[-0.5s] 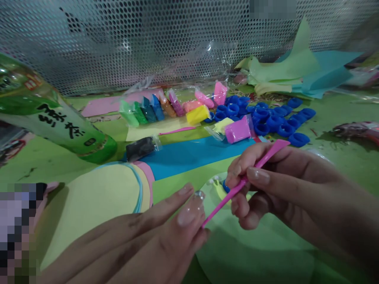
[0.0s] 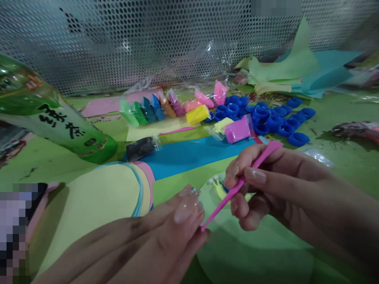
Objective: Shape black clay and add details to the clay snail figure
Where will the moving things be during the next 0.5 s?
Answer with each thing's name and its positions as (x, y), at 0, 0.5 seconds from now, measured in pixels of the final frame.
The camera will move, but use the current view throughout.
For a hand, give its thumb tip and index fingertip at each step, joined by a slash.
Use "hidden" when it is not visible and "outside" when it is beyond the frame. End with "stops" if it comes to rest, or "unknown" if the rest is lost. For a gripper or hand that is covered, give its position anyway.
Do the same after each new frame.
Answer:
pink plastic sculpting tool: (239, 186) (252, 154)
right hand: (240, 175)/(250, 180) (252, 152)/(248, 156)

